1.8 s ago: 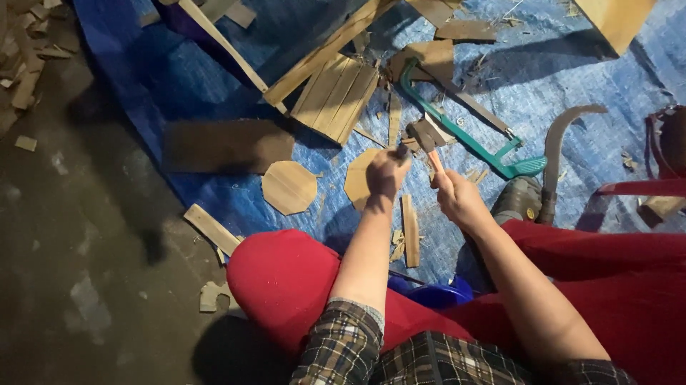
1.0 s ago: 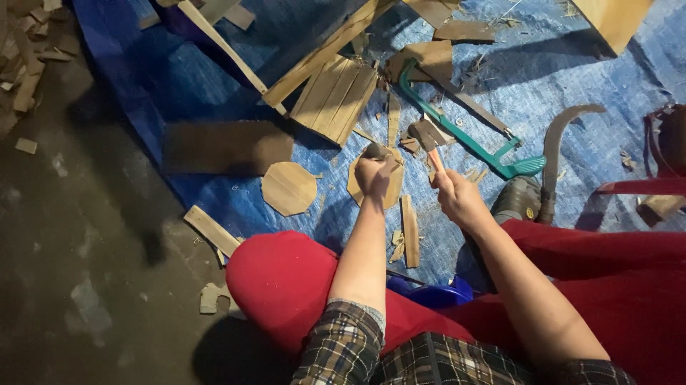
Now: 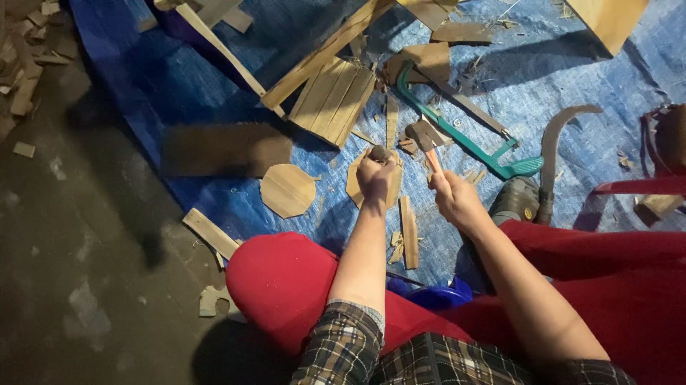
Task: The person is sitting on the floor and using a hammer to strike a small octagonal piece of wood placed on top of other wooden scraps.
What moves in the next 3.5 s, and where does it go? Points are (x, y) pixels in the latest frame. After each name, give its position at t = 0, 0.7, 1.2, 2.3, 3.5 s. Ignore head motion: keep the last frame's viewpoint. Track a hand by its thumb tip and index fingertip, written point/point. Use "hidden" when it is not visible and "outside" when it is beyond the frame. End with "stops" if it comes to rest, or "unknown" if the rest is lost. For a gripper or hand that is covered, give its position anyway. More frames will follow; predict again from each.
claw hammer: (438, 173) (416, 184) (418, 179) (434, 175) (414, 186)
left hand: (396, 160)/(388, 158) (391, 164)/(384, 154) (390, 155)/(385, 154) (378, 156)/(373, 160) (383, 165)/(382, 162)
right hand: (435, 174)/(429, 186) (413, 186)/(416, 195) (417, 183)/(420, 197) (432, 176)/(425, 190) (410, 186)/(405, 192)

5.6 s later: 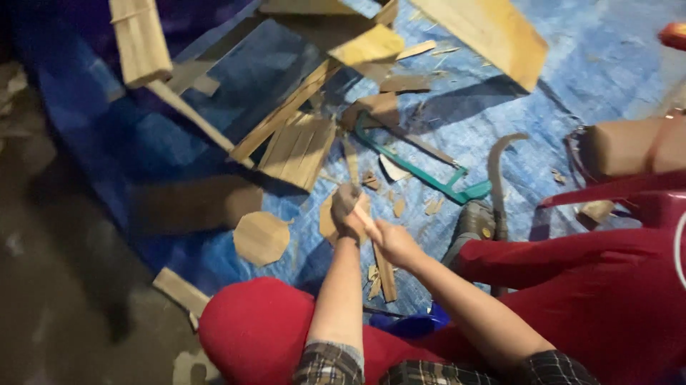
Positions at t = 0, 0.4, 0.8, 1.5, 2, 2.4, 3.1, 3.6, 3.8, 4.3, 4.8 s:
claw hammer: (374, 232) (378, 213) (403, 203) (406, 207) (400, 205) (376, 219) (381, 210) (395, 203) (395, 203) (392, 204) (376, 215)
chisel with dark handle: hidden (341, 186) (329, 200) (338, 197) (341, 196) (340, 196) (343, 185) (335, 195) (337, 194) (341, 192) (345, 196)
left hand: (360, 190)/(357, 190) (363, 186)/(349, 185) (335, 196)/(324, 199) (349, 196)/(338, 198) (353, 192)/(345, 193) (356, 194)/(351, 193) (353, 190)/(347, 191) (348, 190)/(340, 192) (348, 191)/(340, 193) (353, 192)/(344, 192) (357, 197)/(349, 195)
right hand: (366, 224)/(371, 229) (372, 214)/(373, 223) (394, 209)/(400, 219) (396, 206)/(396, 217) (395, 205)/(391, 218) (374, 217)/(375, 226) (381, 213)/(379, 222) (393, 202)/(388, 218) (394, 201)/(389, 218) (390, 203)/(384, 219) (374, 214)/(377, 227)

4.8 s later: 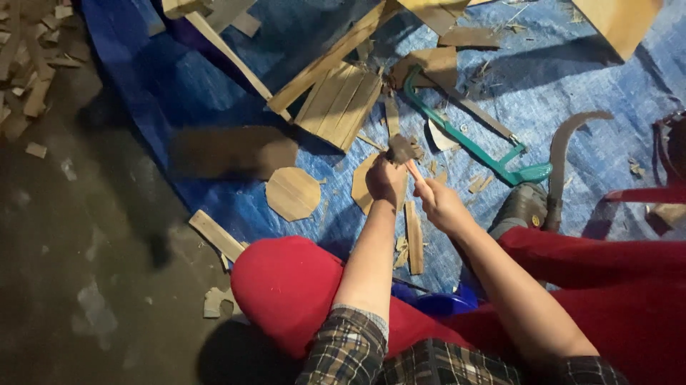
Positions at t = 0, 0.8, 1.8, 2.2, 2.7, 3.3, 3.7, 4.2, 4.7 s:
claw hammer: (421, 183) (430, 175) (452, 168) (451, 167) (450, 167) (433, 178) (416, 184) (442, 171) (448, 170)
right hand: (420, 182)/(420, 195) (427, 172)/(422, 182) (450, 167)/(441, 178) (449, 166)/(439, 179) (447, 165)/(438, 179) (431, 180)/(420, 186) (414, 187)/(416, 196) (440, 173)/(432, 186) (448, 167)/(437, 183)

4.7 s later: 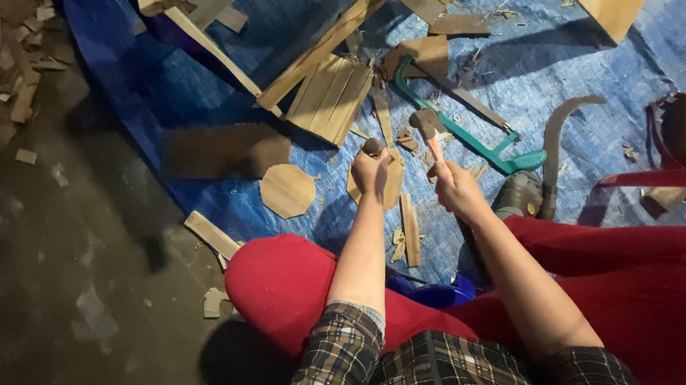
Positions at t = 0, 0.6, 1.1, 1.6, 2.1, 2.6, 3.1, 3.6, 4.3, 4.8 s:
claw hammer: (441, 163) (434, 163) (406, 186) (411, 181) (449, 163) (444, 162) (441, 163) (432, 165) (403, 188) (406, 187)
chisel with dark handle: (374, 151) (378, 151) (376, 165) (375, 157) (381, 153) (380, 152) (379, 152) (379, 152) (389, 153) (377, 163)
left hand: (386, 151)/(378, 151) (392, 151)/(384, 149) (395, 168)/(391, 163) (392, 162)/(388, 157) (394, 155)/(383, 151) (393, 153)/(382, 152) (393, 152)/(382, 152) (392, 153)/(380, 151) (394, 160)/(386, 165) (402, 162)/(394, 162)
right hand: (440, 160)/(429, 175) (434, 163)/(426, 179) (405, 187)/(407, 195) (411, 182)/(411, 191) (448, 165)/(433, 187) (444, 164)/(433, 188) (440, 165)/(429, 187) (430, 169)/(416, 178) (400, 186)/(397, 188) (402, 186)/(400, 190)

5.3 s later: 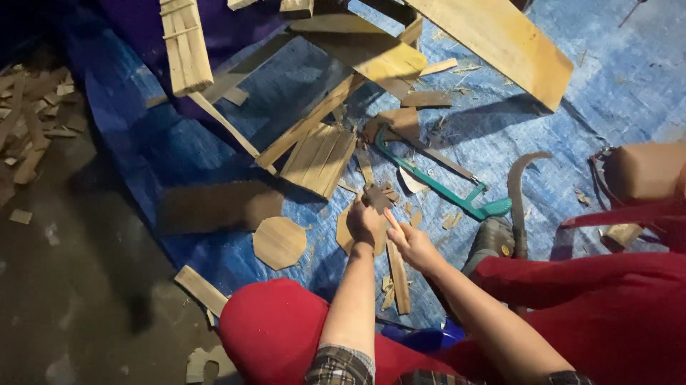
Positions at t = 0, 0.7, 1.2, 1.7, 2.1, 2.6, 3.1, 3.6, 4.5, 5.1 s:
claw hammer: (396, 227) (451, 244) (429, 231) stops
chisel with dark handle: (366, 203) (343, 211) (337, 218) (334, 222) (334, 222) (334, 221) (330, 225) (328, 221) (351, 212) (366, 207)
left hand: (381, 207)/(368, 198) (348, 205)/(337, 209) (340, 212)/(331, 218) (337, 218)/(330, 223) (337, 218)/(329, 223) (337, 218)/(329, 223) (334, 222)/(321, 226) (332, 219)/(324, 223) (360, 211)/(350, 214) (377, 206)/(366, 207)
right hand: (389, 230)/(389, 234) (445, 249)/(456, 251) (391, 251)/(402, 233) (388, 238)/(403, 227) (375, 236)/(385, 224) (372, 230)/(384, 219) (382, 224)/(382, 227) (383, 229)/(387, 230) (416, 242)/(416, 239) (414, 247)/(415, 246)

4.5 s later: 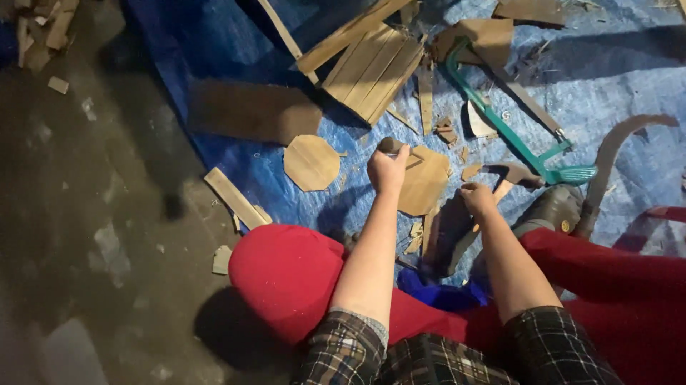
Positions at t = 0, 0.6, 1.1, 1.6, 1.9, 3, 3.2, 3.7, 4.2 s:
claw hammer: (490, 205) (490, 205) (490, 205) (490, 205) (502, 197) (502, 197) (502, 196) (524, 193) hidden
chisel with dark handle: (396, 149) (414, 146) (410, 146) (413, 147) (417, 147) (420, 148) (422, 149) (429, 146) (441, 145)
left hand: (407, 149)/(394, 151) (428, 148)/(415, 146) (424, 147)/(409, 147) (426, 149)/(412, 147) (429, 150)/(418, 145) (435, 151)/(420, 148) (436, 152)/(422, 149) (440, 150)/(427, 148) (450, 152)/(440, 147)
right hand: (459, 191)/(460, 188) (457, 198)/(458, 196) (431, 199)/(434, 193) (463, 195)/(465, 193) (480, 200)/(507, 192) (479, 201)/(506, 195) (481, 195)/(499, 191) (490, 170)/(491, 168) (489, 178)/(492, 169)

